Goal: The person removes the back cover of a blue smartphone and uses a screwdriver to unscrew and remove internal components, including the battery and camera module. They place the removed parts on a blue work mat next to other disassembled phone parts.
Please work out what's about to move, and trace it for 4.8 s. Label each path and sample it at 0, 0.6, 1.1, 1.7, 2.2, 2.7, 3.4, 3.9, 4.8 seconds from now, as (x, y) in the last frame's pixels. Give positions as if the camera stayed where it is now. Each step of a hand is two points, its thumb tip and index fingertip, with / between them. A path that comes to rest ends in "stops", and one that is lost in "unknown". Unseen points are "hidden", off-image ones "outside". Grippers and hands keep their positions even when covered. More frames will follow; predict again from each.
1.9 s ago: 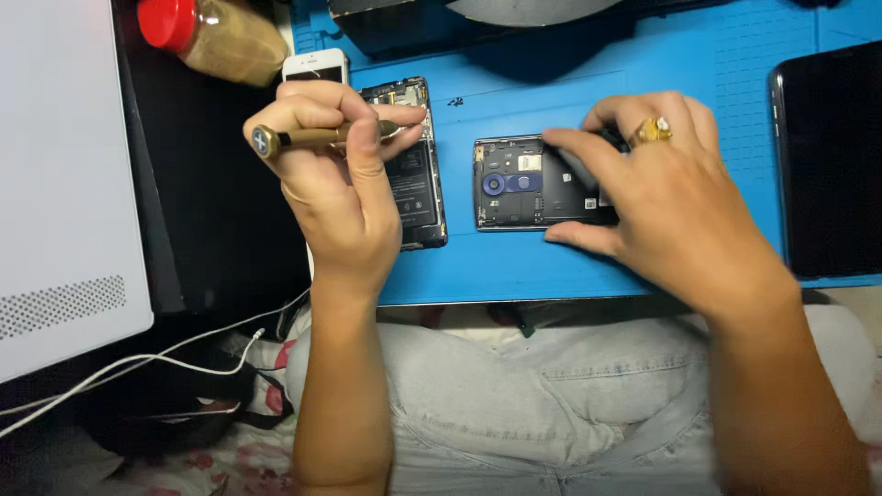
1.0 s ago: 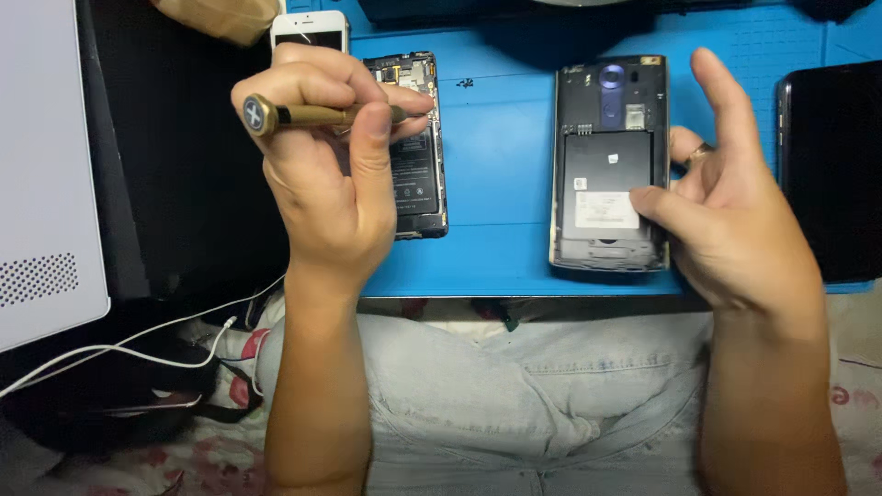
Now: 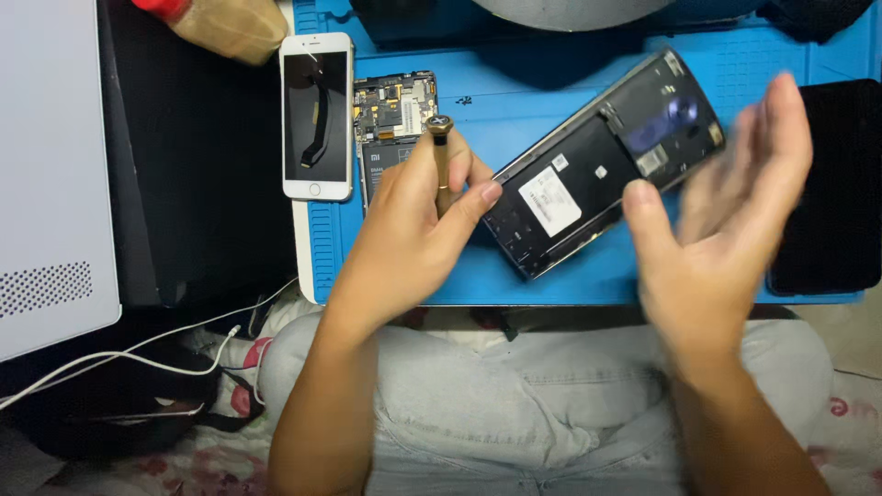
black smartphone without back cover: (604, 165) (587, 199) (580, 193) (585, 193) stops
gold precision screwdriver: (441, 165) (464, 155) (417, 137) (472, 138) (507, 144) (518, 142) (515, 129) (516, 134) (438, 72)
left hand: (491, 191)/(455, 200) (492, 185)/(465, 194) (452, 141)/(427, 82) (502, 158)/(466, 108) (515, 164)/(526, 116) (522, 155)/(539, 106) (518, 153)/(529, 87) (517, 155)/(528, 88) (458, 84)/(448, 66)
right hand: (632, 199)/(763, 96) (551, 264)/(568, 148) (541, 267)/(551, 159) (525, 264)/(537, 169) (523, 261)/(538, 169) (523, 260)/(536, 169) (524, 261)/(536, 168) (523, 260)/(537, 169) (529, 264)/(543, 169)

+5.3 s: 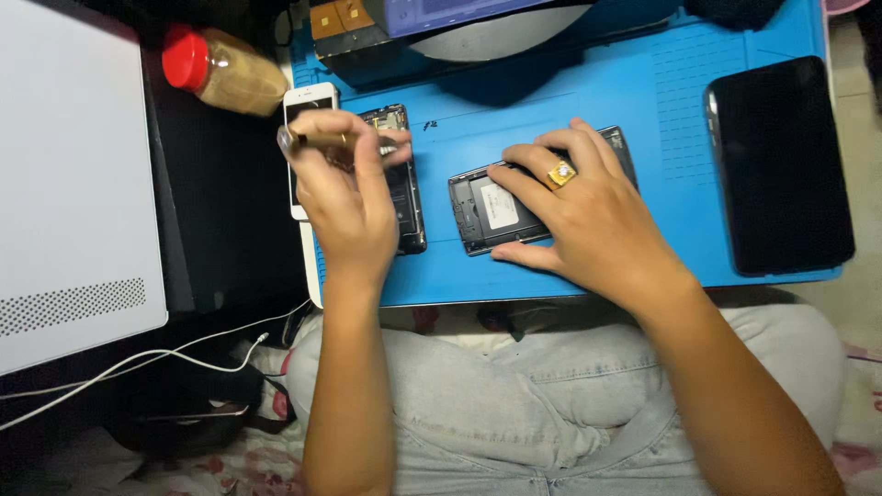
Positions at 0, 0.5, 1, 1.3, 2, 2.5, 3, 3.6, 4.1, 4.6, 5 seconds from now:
gold precision screwdriver: (335, 143) (399, 148) (400, 146) (420, 153) (417, 156) (415, 153) (416, 152) (375, 105) (353, 102) (369, 111) (345, 121)
left hand: (368, 138)/(356, 136) (426, 171)/(368, 109) (430, 172)/(375, 115) (432, 179)/(404, 129) (435, 174)/(401, 132) (429, 174)/(399, 126) (434, 176)/(398, 126) (393, 119)/(383, 100) (375, 110)/(366, 101) (386, 123)/(377, 108) (368, 126)/(357, 118)

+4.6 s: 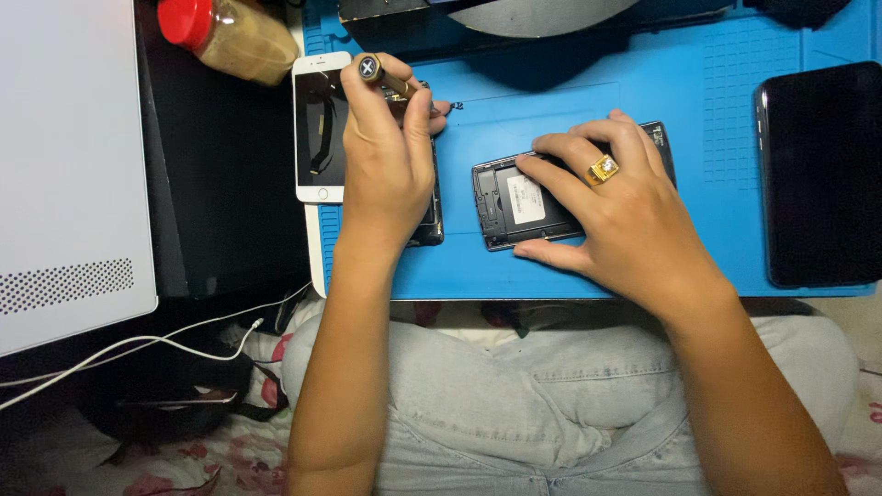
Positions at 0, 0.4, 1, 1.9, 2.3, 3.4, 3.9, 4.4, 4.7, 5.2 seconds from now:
gold precision screwdriver: (400, 85) (376, 94) (457, 151) (482, 175) (482, 173) (466, 163) (415, 76) (349, 119) (423, 161) (443, 162)
left hand: (418, 100)/(409, 82) (401, 102)/(389, 92) (481, 184)/(442, 119) (503, 188)/(481, 161) (495, 186)/(486, 147) (483, 187)/(447, 137) (439, 89)/(430, 74) (388, 117)/(376, 114) (452, 183)/(393, 120) (467, 189)/(427, 135)

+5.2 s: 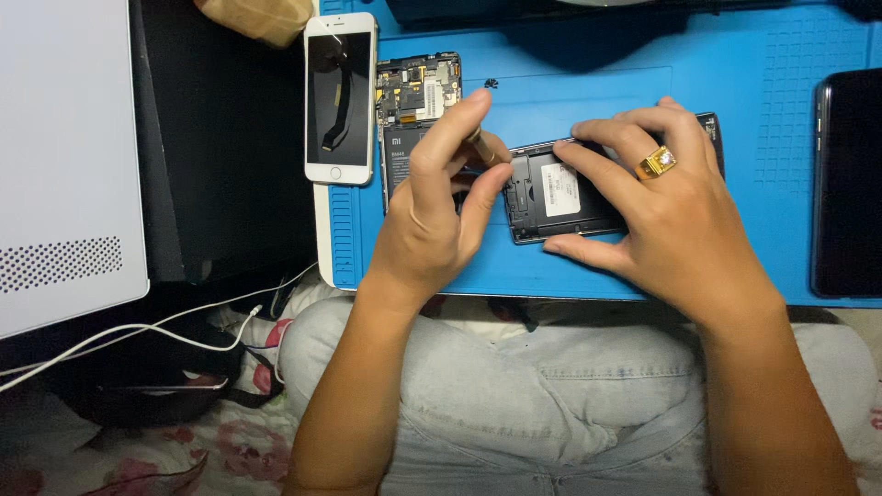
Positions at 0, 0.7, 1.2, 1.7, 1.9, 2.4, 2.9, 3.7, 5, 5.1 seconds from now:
gold precision screwdriver: (484, 143) (505, 158) (507, 158) (504, 155) (500, 155) (456, 132) (474, 35) (478, 167) (512, 184) (519, 189)
left hand: (504, 175)/(473, 110) (509, 183)/(512, 138) (513, 180)/(513, 126) (514, 182)/(508, 122) (516, 181)/(504, 120) (486, 151)/(448, 83) (500, 46)/(489, 35) (501, 197)/(458, 128) (515, 206)/(520, 169) (519, 207)/(519, 171)

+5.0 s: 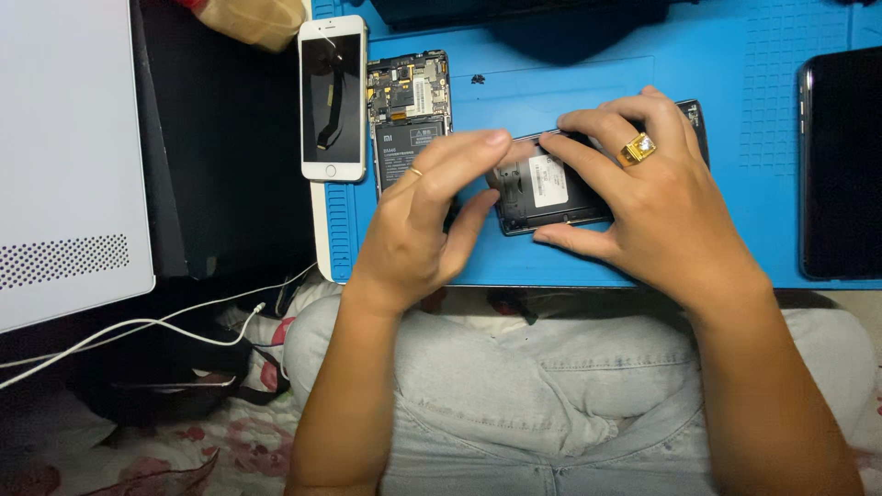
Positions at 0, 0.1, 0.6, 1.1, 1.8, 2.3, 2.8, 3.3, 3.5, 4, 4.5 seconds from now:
gold precision screwdriver: (493, 174) (500, 179) (497, 176) (495, 173) (436, 85) (442, 33) (391, 77) (417, 55) (399, 57) (408, 61) (466, 152)
left hand: (499, 197)/(497, 158) (503, 197)/(497, 160) (504, 199)/(503, 158) (500, 195)/(498, 144) (462, 99)/(453, 83) (463, 46)/(454, 32) (419, 87)/(413, 73) (438, 68)/(432, 54) (429, 67)/(418, 54) (433, 72)/(424, 60) (490, 180)/(441, 105)

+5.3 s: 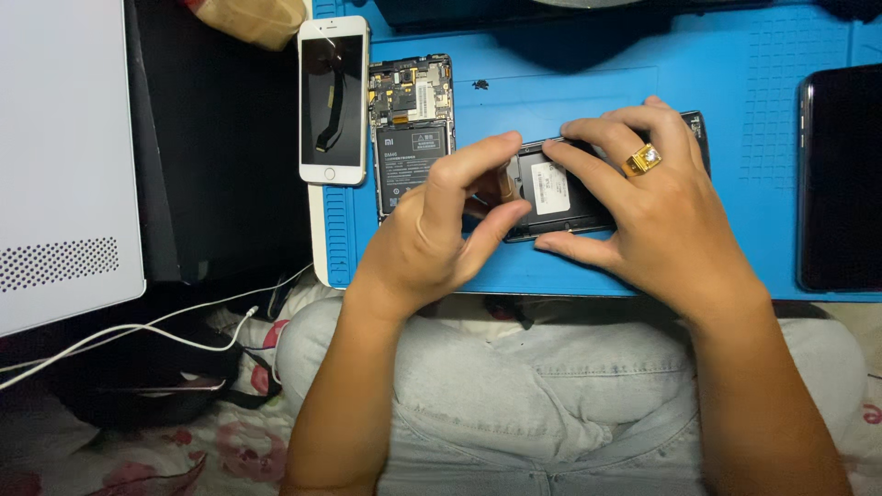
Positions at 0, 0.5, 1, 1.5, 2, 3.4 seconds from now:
gold precision screwdriver: (504, 182) (509, 192) (514, 204) (520, 216) (521, 218) hidden
left hand: (520, 218)/(502, 150) (525, 231)/(569, 216) (536, 231)/(545, 207) (532, 227)/(545, 195) (532, 226)/(544, 193) (529, 242)/(547, 186)
right hand: (538, 246)/(551, 150) (541, 223)/(550, 153) (536, 232)/(551, 152) (536, 240)/(550, 150) stops

